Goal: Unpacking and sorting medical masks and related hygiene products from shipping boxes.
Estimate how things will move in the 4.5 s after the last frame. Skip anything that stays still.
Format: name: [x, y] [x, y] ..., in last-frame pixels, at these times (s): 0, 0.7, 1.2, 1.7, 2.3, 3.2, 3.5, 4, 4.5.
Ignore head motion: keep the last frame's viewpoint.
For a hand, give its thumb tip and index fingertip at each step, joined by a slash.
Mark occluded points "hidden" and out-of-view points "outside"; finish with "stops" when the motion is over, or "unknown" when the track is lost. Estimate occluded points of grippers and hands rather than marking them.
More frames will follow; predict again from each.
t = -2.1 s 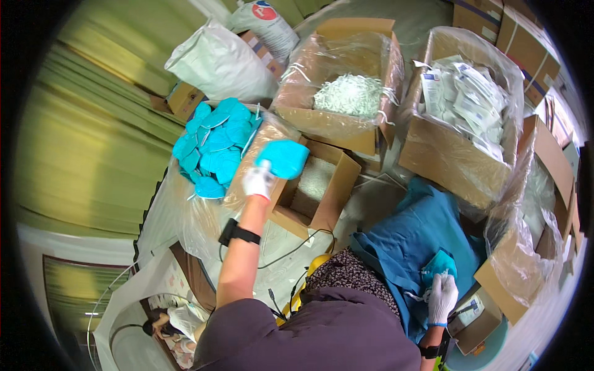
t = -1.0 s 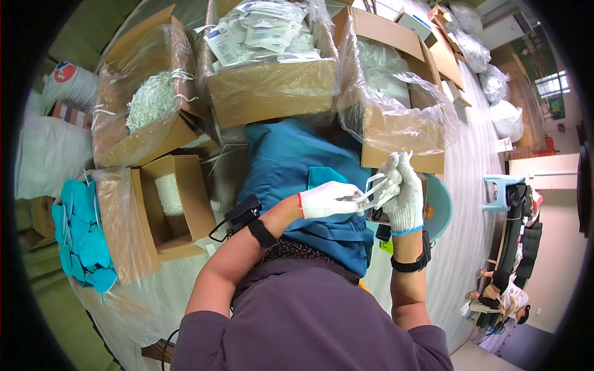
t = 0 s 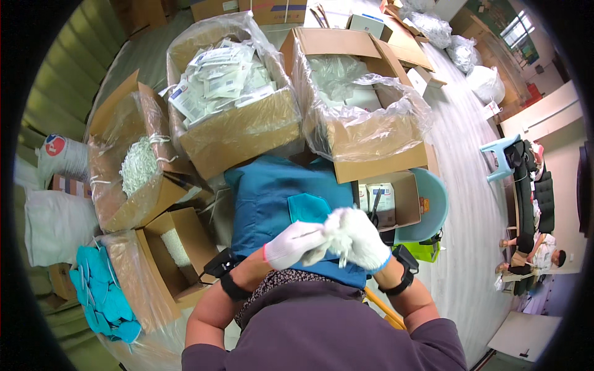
bunch of white elastic straps: [338, 241] [386, 211] [350, 216] [359, 207] [359, 207] [365, 235] [363, 224] [299, 223] [292, 222]
left hand: [326, 236]/[322, 253] [279, 223]/[279, 232] [345, 229]/[341, 237] [344, 236]/[337, 252] [345, 226]/[349, 242] [251, 263]/[252, 265] [158, 246]/[167, 246] [307, 230]/[292, 207] [295, 224]/[288, 208]
right hand: [339, 220]/[337, 231] [388, 194]/[385, 195] [359, 194]/[348, 196] [359, 197]/[350, 201] [365, 195]/[352, 198] [368, 250]/[365, 250] [362, 218]/[359, 219] [311, 201]/[281, 214] [293, 227]/[283, 228]

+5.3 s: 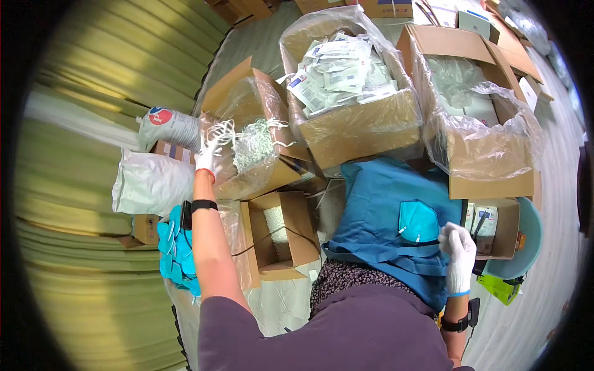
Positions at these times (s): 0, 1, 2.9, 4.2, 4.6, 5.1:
teal folded mask: [419, 222] [412, 206] [396, 212] [368, 206] [375, 208] [370, 213]
pair of white mask straps: hidden [397, 222] [409, 244] [377, 238] [392, 224] [367, 245]
left hand: [215, 141]/[210, 146] [351, 202]/[340, 182] [375, 224]/[387, 216] [363, 190]/[366, 204] [367, 189]/[373, 206] [368, 196]/[362, 207]
right hand: [454, 229]/[448, 227] [429, 219]/[435, 218] [420, 220]/[418, 219] [378, 226]/[383, 231] [406, 211]/[400, 224] [376, 220]/[373, 242]

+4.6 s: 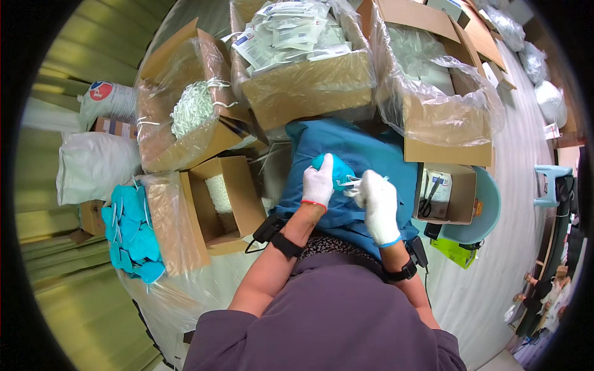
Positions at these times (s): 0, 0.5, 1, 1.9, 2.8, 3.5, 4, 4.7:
teal folded mask: [334, 172] [329, 177] [291, 175] hidden hidden hidden hidden hidden
pair of white mask straps: [353, 186] [326, 208] [402, 221] [399, 179] [417, 185] [402, 201] [411, 216] [427, 245]
left hand: [327, 151]/[333, 169] [327, 160]/[321, 171] [276, 170]/[278, 169] [318, 183]/[315, 153] [398, 179]/[408, 178] [372, 212]/[362, 218] [346, 206]/[341, 218] [270, 169]/[268, 180]
right hand: [369, 174]/[362, 187] [336, 183]/[332, 205] [432, 199]/[423, 218] [445, 148]/[441, 174] [459, 155]/[452, 177] [435, 182]/[435, 189] [351, 202]/[346, 209] [446, 208]/[431, 215]

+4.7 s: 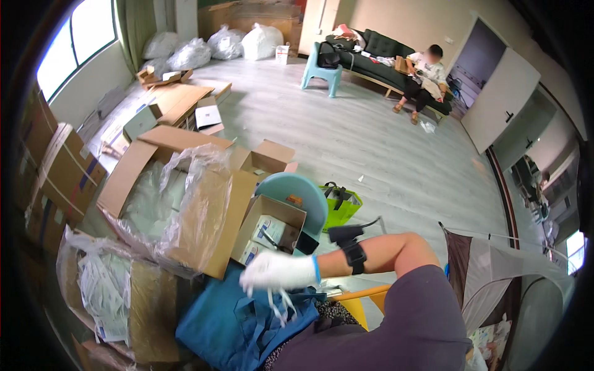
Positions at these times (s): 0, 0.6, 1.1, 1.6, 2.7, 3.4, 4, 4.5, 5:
pair of white mask straps: [279, 304] [285, 291] [248, 311] [239, 339] hidden hidden hidden hidden hidden
black-handled scissors: hidden [260, 255] [260, 255] [260, 255] [260, 255] [285, 238] [230, 316] [241, 336] [232, 346]
stack of white mask packets: hidden [237, 280] [237, 280] [237, 280] [266, 241] [283, 228] [236, 293] [216, 325] [233, 357]
left hand: outside outside outside [239, 355]/[244, 352] [214, 350]/[215, 352] [213, 356]/[213, 358] [257, 316]/[222, 300] [217, 325]/[210, 320] [237, 336]/[231, 326]
right hand: [247, 284]/[255, 293] [262, 258]/[275, 266] [228, 291]/[233, 300] [229, 325]/[234, 331] [260, 243]/[269, 226] [280, 220]/[282, 216] [241, 277]/[240, 273] [250, 307]/[249, 310] [231, 330]/[234, 319]

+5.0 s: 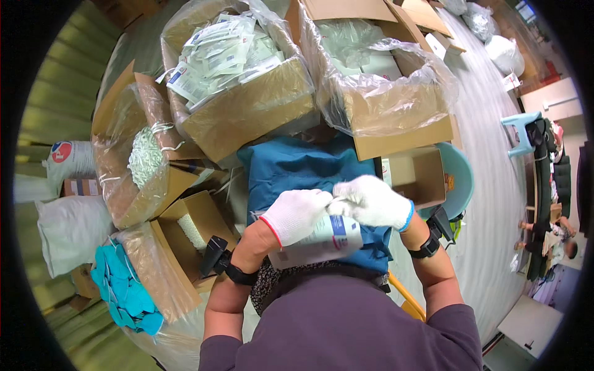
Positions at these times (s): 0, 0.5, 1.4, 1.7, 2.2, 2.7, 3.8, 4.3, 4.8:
black-handled scissors: [326, 227] [317, 231] [317, 231] [317, 231] [341, 209] [361, 219] [315, 220] [324, 237] [338, 230]
stack of white mask packets: [317, 237] [356, 162] [314, 205] [285, 188] [280, 187] [278, 191] [276, 204] [272, 210] [264, 226]
left hand: [319, 216]/[327, 203] [226, 177]/[235, 178] [318, 208]/[315, 172] [276, 196]/[277, 185] [273, 200]/[271, 193] [278, 206]/[274, 200] [288, 213]/[287, 197] [283, 225]/[291, 212] [270, 228]/[272, 208]
right hand: [332, 210]/[341, 204] [382, 145]/[394, 152] [350, 193]/[344, 186] [346, 184]/[349, 174] [343, 234]/[357, 206] [366, 229]/[372, 215] [320, 228]/[322, 228] [326, 241]/[327, 227] [345, 223]/[346, 200]

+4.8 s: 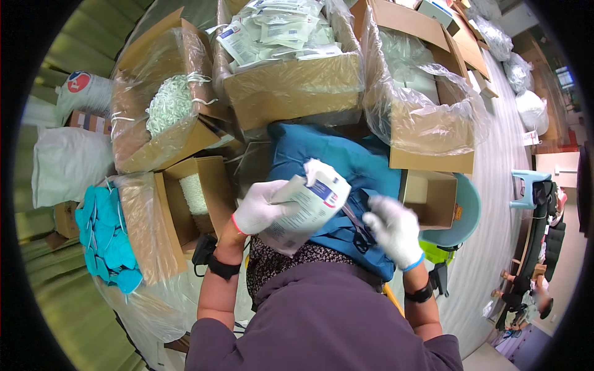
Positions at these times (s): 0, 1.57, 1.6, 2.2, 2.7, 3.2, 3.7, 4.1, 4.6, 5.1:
stack of white mask packets: [306, 204] [313, 194] [316, 196] [328, 229] [335, 224] [321, 213] [329, 218] [355, 217] [382, 202] [394, 197]
teal folded mask with white straps: hidden hidden hidden hidden hidden hidden hidden [319, 161] [309, 165] [290, 171]
teal folded mask with white straps: hidden hidden hidden hidden hidden hidden hidden [314, 238] [320, 224] hidden
left hand: [297, 209]/[301, 190] [335, 231]/[324, 233] [329, 216]/[313, 219] [350, 205]/[343, 204] [320, 175]/[324, 186] [301, 186]/[314, 193] [296, 174]/[313, 185] [299, 155]/[312, 163] [308, 168]/[300, 161] [350, 214]/[352, 204]
right hand: [366, 222]/[372, 201] [342, 174]/[339, 180] [345, 172]/[342, 179] [342, 172]/[344, 177] [367, 171]/[369, 176] [339, 244]/[342, 210] [376, 237]/[377, 235] [417, 232]/[419, 226] [430, 211]/[429, 213] [433, 207]/[432, 203]

